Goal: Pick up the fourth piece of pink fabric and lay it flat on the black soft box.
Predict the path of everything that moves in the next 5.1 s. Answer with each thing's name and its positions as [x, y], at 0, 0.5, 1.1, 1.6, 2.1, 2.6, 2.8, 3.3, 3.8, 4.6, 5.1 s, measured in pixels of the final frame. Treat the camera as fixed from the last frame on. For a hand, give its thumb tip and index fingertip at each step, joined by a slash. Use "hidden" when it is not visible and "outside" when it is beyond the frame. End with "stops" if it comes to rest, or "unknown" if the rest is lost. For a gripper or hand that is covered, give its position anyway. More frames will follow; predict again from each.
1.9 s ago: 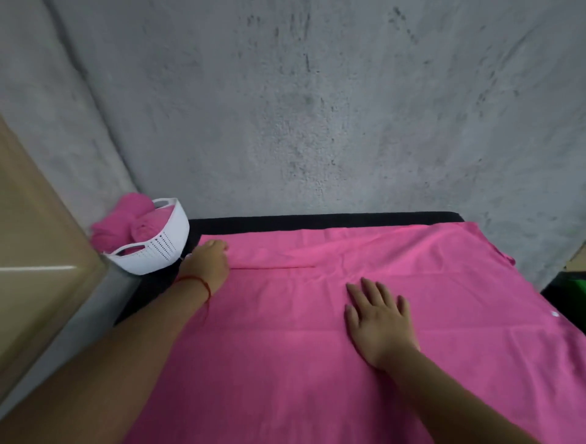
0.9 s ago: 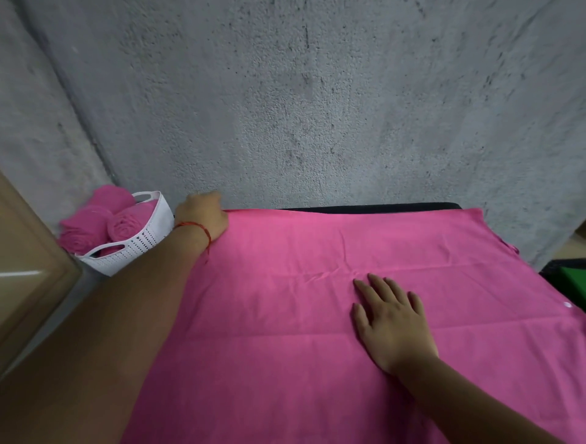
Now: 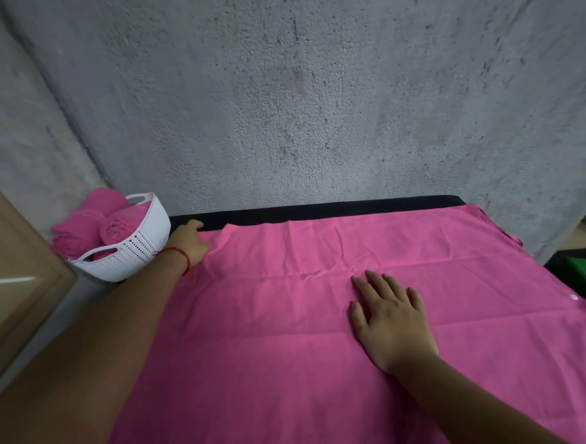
pink fabric sheet: [343, 336] [342, 337] [340, 336] [340, 334] [341, 335] [340, 335] [340, 334] [348, 335] [346, 334] [350, 333] [348, 319]
left hand: [204, 245]/[204, 229] [212, 248]/[210, 247] [189, 224]/[196, 211] [201, 248]/[202, 239] [202, 244]/[205, 240] [226, 258]/[218, 242] [231, 253]/[215, 235] [303, 270]/[285, 247] [307, 272]/[286, 247] [315, 262]/[304, 240] [275, 233]/[261, 218]
right hand: [355, 301]/[357, 275] [355, 302]/[357, 276] [354, 302]/[357, 276] [354, 301]/[357, 276] [354, 301]/[357, 275] [354, 302]/[356, 276] [354, 301]/[356, 275] [345, 289]/[345, 259] [446, 221]/[458, 210] [404, 243]/[412, 223] [401, 234]/[405, 213]

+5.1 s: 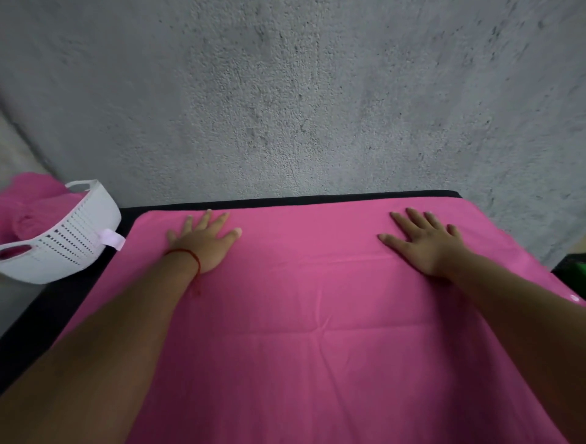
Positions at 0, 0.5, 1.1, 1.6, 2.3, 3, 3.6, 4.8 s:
pink fabric sheet: [322, 331] [320, 327] [337, 416] outside outside outside outside [325, 425]
left hand: [239, 230]/[226, 212] [189, 298]/[178, 273] outside outside outside outside outside outside/[136, 400]
right hand: [384, 235]/[393, 210] [373, 300]/[383, 266] outside outside outside outside outside/[308, 436] outside

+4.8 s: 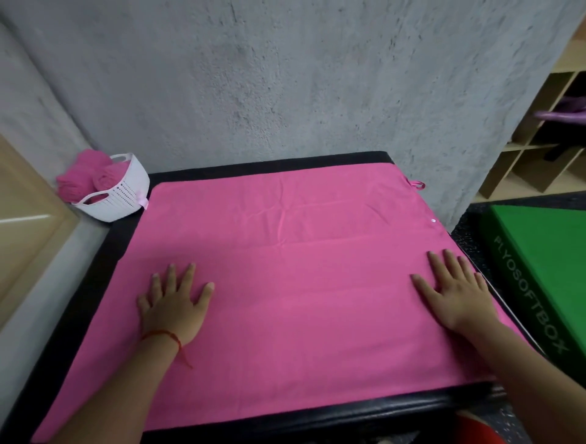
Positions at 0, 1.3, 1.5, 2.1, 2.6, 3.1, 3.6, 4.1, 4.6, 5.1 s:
pink fabric sheet: [284, 261] [283, 242] [286, 243] [283, 247] [285, 254] [284, 254] [283, 259] [284, 248] [285, 271] [287, 302]
left hand: [209, 284]/[190, 263] [246, 239]/[244, 223] [247, 239]/[244, 219] [249, 236]/[246, 219] [208, 187]/[199, 176] [226, 195]/[213, 184] [203, 188]/[190, 179] [190, 235]/[175, 224] [124, 349]/[103, 327] [285, 431]/[284, 380]
right hand: [417, 277]/[433, 255] [248, 224]/[244, 209] [304, 191]/[312, 176] [296, 193]/[306, 180] [295, 195]/[304, 178] [313, 187]/[324, 172] [373, 169]/[387, 165] [364, 220]/[378, 205] [433, 315]/[453, 288] [325, 423]/[308, 370]

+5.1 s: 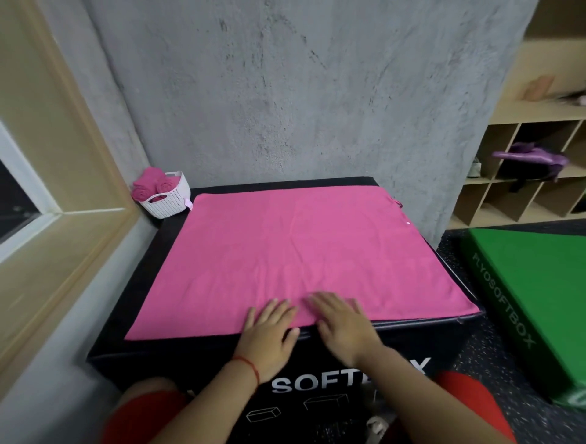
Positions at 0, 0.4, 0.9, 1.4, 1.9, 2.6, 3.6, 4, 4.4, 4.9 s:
pink fabric sheet: [298, 247] [295, 249] [299, 251] [299, 251] [298, 250] [296, 250] [297, 240] [293, 268] [290, 270] [288, 245]
left hand: [295, 327]/[294, 303] [216, 361]/[208, 317] [168, 349]/[167, 325] [296, 323]/[291, 318] [295, 355]/[301, 338] [239, 341]/[249, 327] [101, 280]/[105, 277] [65, 257]/[72, 258] [95, 240]/[104, 247] [149, 197]/[150, 211]
right hand: [321, 321]/[310, 295] [382, 352]/[384, 306] [461, 327]/[461, 307] [336, 329]/[337, 315] [332, 330]/[336, 329] [385, 344]/[367, 322] [493, 256]/[482, 260] [504, 240]/[495, 240] [473, 212]/[463, 216] [414, 180]/[413, 187]

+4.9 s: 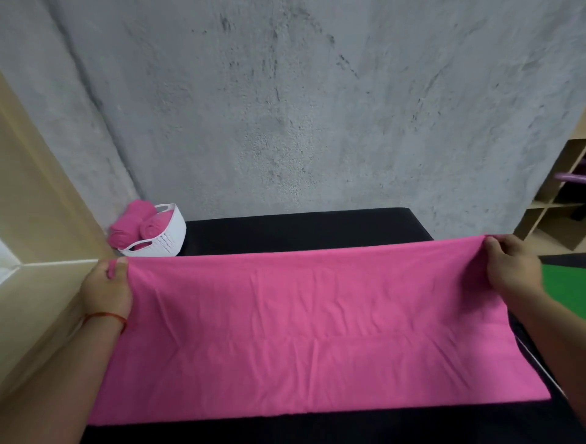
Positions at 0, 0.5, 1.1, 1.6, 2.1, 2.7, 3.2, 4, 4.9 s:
left hand: [120, 261]/[122, 279] [162, 281]/[164, 289] [159, 277]/[160, 283] [164, 273]/[160, 279] [178, 272]/[166, 273] [244, 285]/[242, 267] [179, 281]/[171, 270] [182, 339]/[168, 319] [114, 410]/[121, 362]
right hand: [490, 238]/[484, 245] [443, 272]/[436, 266] [448, 268]/[438, 264] [451, 268]/[441, 263] [442, 266]/[439, 261] [334, 288]/[339, 265] [408, 270]/[425, 257] [448, 328]/[460, 304] [507, 386]/[496, 351]

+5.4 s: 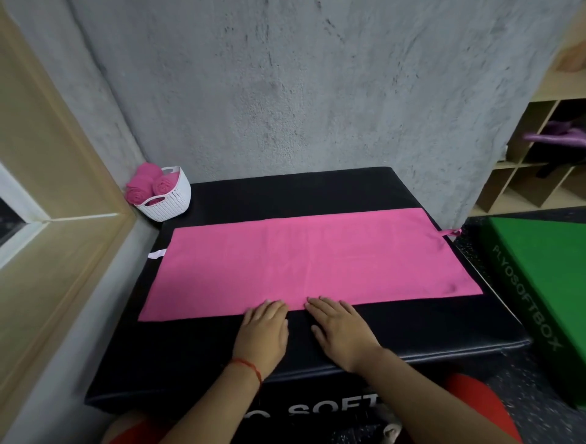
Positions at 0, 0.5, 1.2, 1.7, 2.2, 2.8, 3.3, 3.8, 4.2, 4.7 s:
pink fabric sheet: [305, 259] [303, 262] [303, 262] [304, 261] [303, 260] [304, 259] [306, 259] [310, 281] [308, 297] [308, 281]
left hand: [282, 325]/[285, 313] [159, 346]/[173, 338] [246, 320]/[237, 299] [153, 331]/[140, 313] [270, 334]/[277, 325] [298, 320]/[310, 298] [187, 319]/[203, 309] [156, 337]/[165, 335] [127, 351]/[151, 332] [156, 275]/[141, 288]
right hand: [316, 325]/[308, 302] [445, 312]/[446, 316] [338, 324]/[335, 295] [456, 307]/[471, 290] [388, 315]/[378, 296] [367, 302]/[367, 302] [433, 310]/[412, 293] [464, 318]/[462, 309] [490, 321]/[491, 313] [470, 262]/[470, 261]

